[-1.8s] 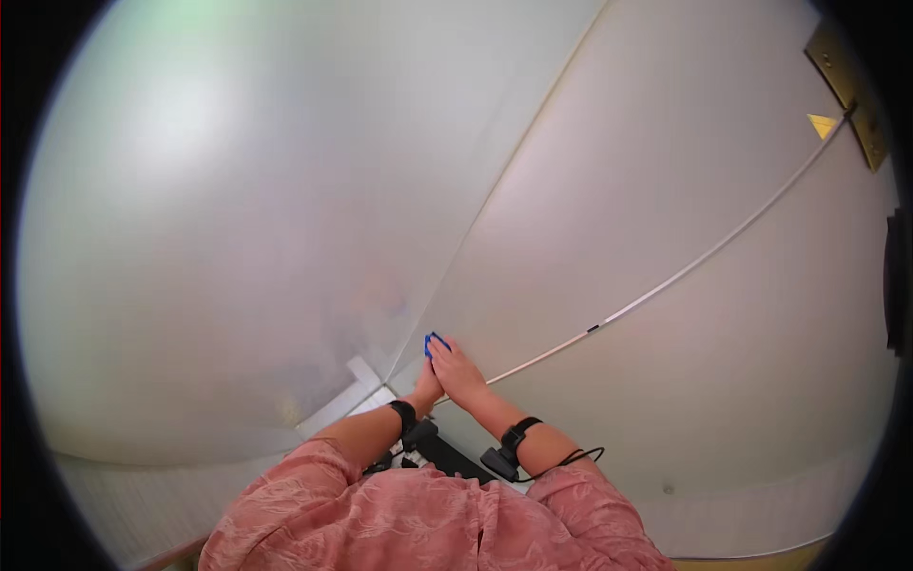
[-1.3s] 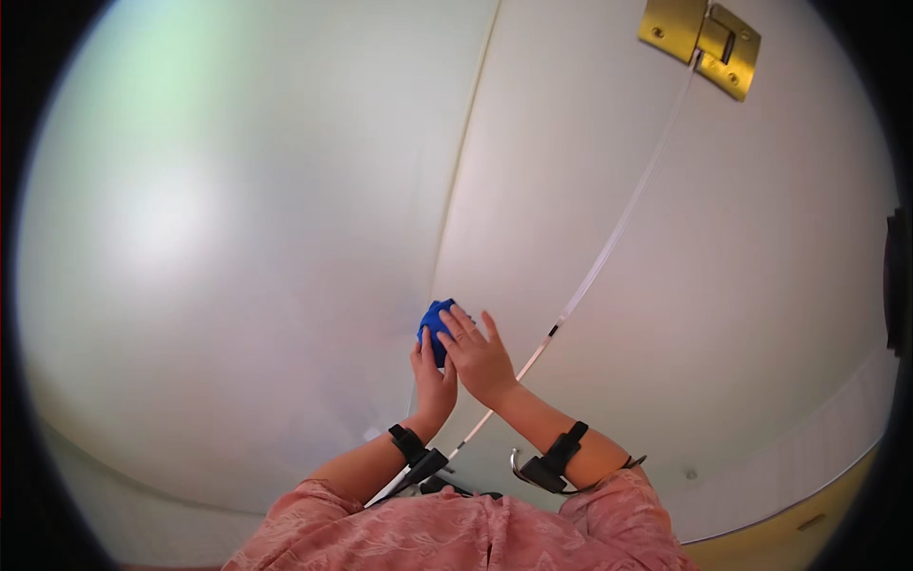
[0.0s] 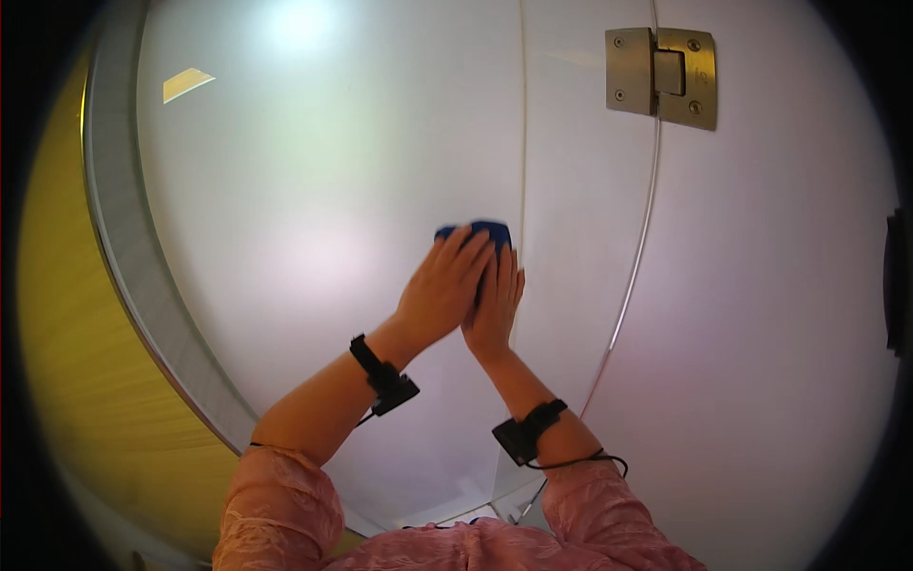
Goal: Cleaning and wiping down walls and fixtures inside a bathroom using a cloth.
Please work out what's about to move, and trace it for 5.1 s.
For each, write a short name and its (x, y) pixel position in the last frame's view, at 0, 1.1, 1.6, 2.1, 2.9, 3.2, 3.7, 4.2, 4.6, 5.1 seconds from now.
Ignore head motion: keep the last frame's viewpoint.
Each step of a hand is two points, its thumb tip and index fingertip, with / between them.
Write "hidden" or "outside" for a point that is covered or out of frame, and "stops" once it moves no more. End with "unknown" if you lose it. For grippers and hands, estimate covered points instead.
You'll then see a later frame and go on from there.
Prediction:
blue cleaning cloth: (478, 246) (389, 195) (354, 287) (273, 269) (208, 325) (156, 221) (234, 418) (248, 328) (275, 285) (357, 317)
left hand: (474, 276)/(486, 246) (377, 228)/(385, 180) (345, 334)/(342, 295) (270, 322)/(252, 272) (217, 371)/(175, 326) (154, 289)/(117, 231) (254, 467)/(204, 433) (257, 388)/(222, 335) (282, 356)/(254, 293) (347, 383)/(342, 331)
right hand: (468, 285)/(491, 253) (398, 222)/(402, 190) (361, 315)/(358, 286) (285, 303)/(271, 274) (213, 362)/(179, 325) (148, 268)/(126, 222) (248, 448)/(208, 426) (257, 363)/(236, 340) (289, 316)/(274, 292) (361, 353)/(363, 327)

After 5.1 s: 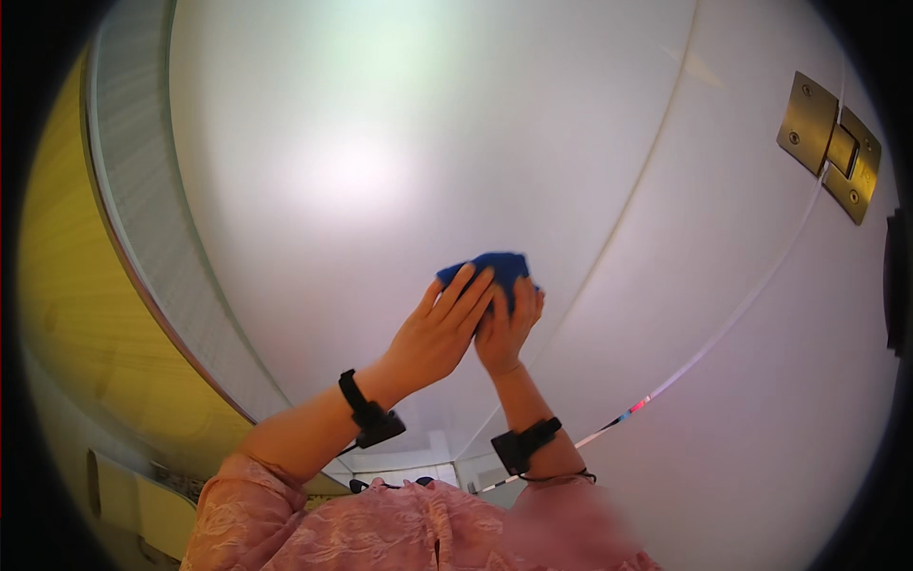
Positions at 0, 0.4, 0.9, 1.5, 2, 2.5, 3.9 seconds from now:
blue cleaning cloth: (494, 278) (531, 278) (551, 301) (431, 354) (417, 406) (401, 402) (478, 379)
left hand: (467, 326)/(482, 289) (503, 324)/(528, 288) (538, 343)/(557, 314) (415, 389)/(423, 360) (427, 439)/(400, 415) (404, 435)/(374, 416) (428, 367)/(419, 327)
right hand: (484, 305)/(494, 285) (509, 307)/(536, 290) (515, 326)/(551, 314) (432, 373)/(428, 354) (435, 424)/(408, 412) (416, 423)/(390, 410) (465, 397)/(487, 374)

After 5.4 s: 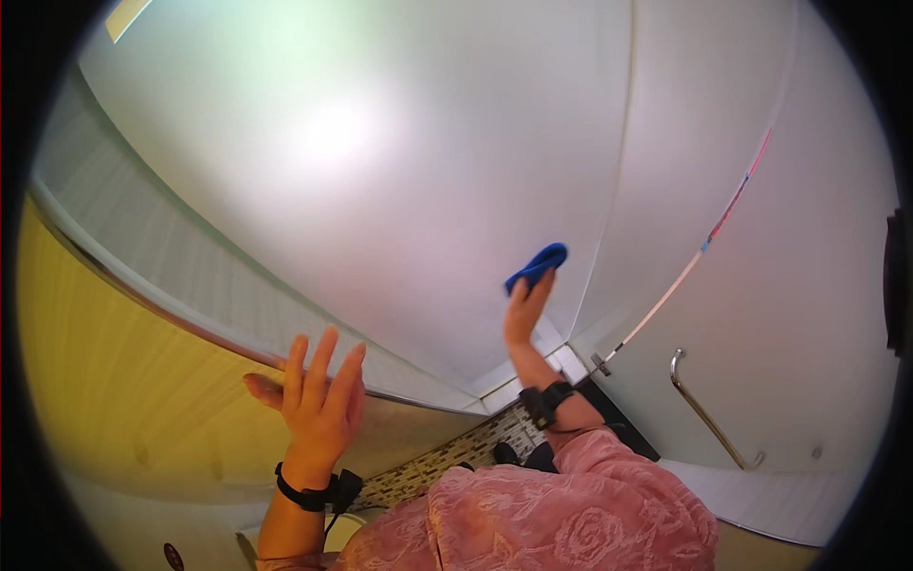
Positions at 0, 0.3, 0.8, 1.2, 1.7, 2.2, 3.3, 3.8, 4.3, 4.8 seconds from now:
blue cleaning cloth: (536, 268) (487, 312) (442, 335) (451, 355) (482, 333) (543, 307) (480, 384) (560, 325) (471, 380) (456, 395)
left hand: (351, 373)/(367, 350) (339, 369)/(362, 350) (355, 368)/(371, 355) (347, 365)/(362, 356) (377, 370)/(391, 359) (365, 372)/(384, 364) (353, 376)/(369, 371) (347, 383)/(362, 379) (373, 393)/(390, 393) (320, 392)/(254, 384)
right hand: (520, 281)/(548, 267) (468, 324)/(500, 309) (456, 316)/(437, 327) (456, 338)/(448, 339) (493, 320)/(486, 319) (548, 293)/(548, 300) (491, 371)/(479, 372) (571, 311)/(559, 317) (483, 363)/(477, 370) (451, 382)/(450, 390)

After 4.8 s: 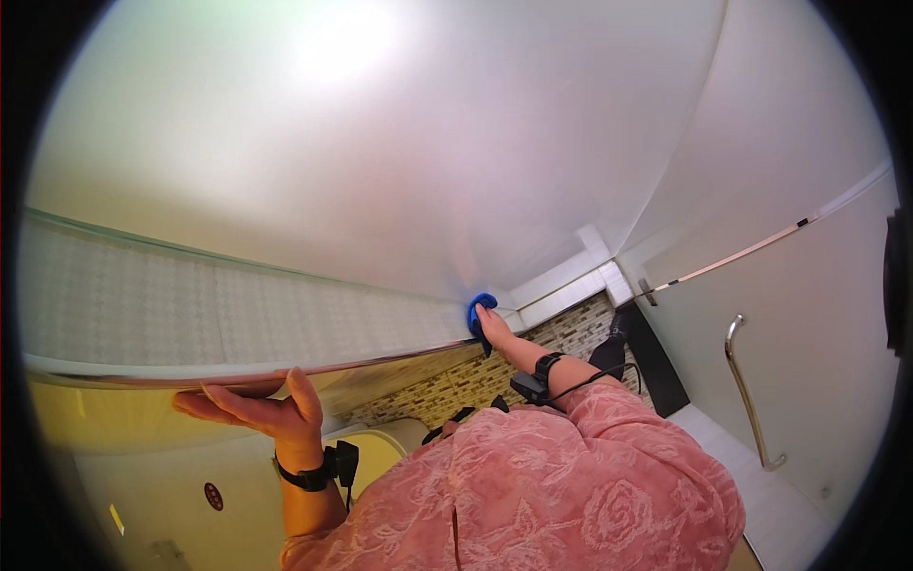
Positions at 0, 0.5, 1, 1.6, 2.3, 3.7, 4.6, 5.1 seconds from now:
blue cleaning cloth: (481, 317) (439, 318) (341, 303) (274, 275) (66, 197) (396, 272) (264, 308) (97, 321)
left hand: (285, 367)/(198, 380) (292, 362)/(247, 353) (326, 359)/(307, 340) (357, 370)/(316, 354) (347, 374)/(286, 364) (404, 366)/(373, 335) (349, 352)/(292, 326) (154, 339)/(86, 338)
right hand: (475, 304)/(475, 309) (438, 332)/(439, 314) (355, 354)/(336, 317) (302, 336)/(277, 291) (114, 308)/(98, 232) (408, 322)/(391, 297) (315, 348)/(301, 325) (142, 339)/(118, 339)

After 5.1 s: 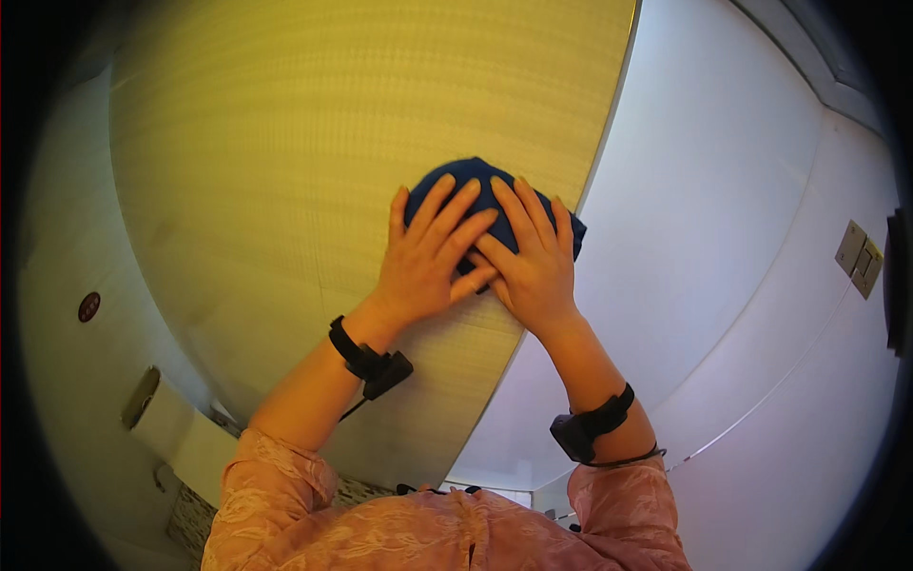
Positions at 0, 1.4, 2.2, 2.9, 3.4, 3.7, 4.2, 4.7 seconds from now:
blue cleaning cloth: (488, 217) (480, 236) (427, 208) (392, 164) (344, 229) (319, 175) (285, 186) (270, 260)
left hand: (487, 265)/(487, 211) (454, 269)/(480, 239) (408, 246)/(418, 211) (369, 198)/(374, 162) (324, 257)/(319, 230) (296, 203)/(290, 175) (269, 207)/(264, 185) (273, 277)/(254, 259)
right hand: (482, 255)/(484, 238) (466, 276)/(470, 250) (415, 249)/(409, 222) (376, 206)/(366, 176) (340, 261)/(320, 238) (310, 206)/(294, 186) (285, 224)/(271, 193) (276, 288)/(261, 268)

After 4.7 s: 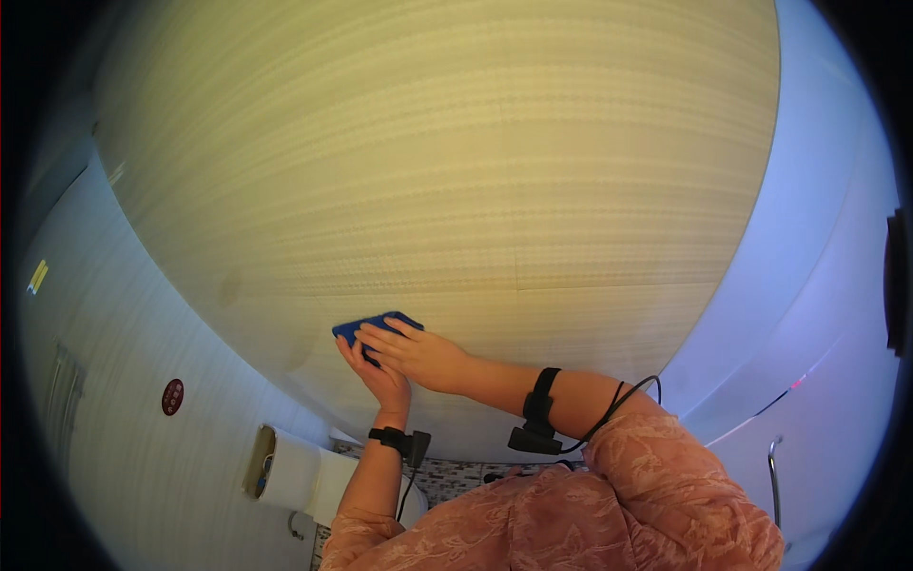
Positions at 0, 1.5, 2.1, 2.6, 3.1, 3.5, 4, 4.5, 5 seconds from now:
blue cleaning cloth: (377, 334) (445, 331) (479, 328) (499, 305) (527, 313) (543, 353) (566, 328) (536, 364) (510, 363)
left hand: (385, 349)/(356, 334) (445, 350)/(435, 322) (477, 351)/(474, 323) (495, 336)/(502, 307) (518, 354)/(530, 324) (530, 380)/(550, 360) (551, 357)/(571, 333) (515, 388)/(532, 374) (497, 383)/(503, 371)
right hand: (395, 364)/(371, 348) (464, 358)/(443, 347) (490, 354)/(475, 345) (513, 338)/(501, 327) (544, 343)/(532, 330) (548, 376)/(547, 366) (567, 354)/(570, 337) (533, 385)/(534, 370) (515, 387)/(506, 373)

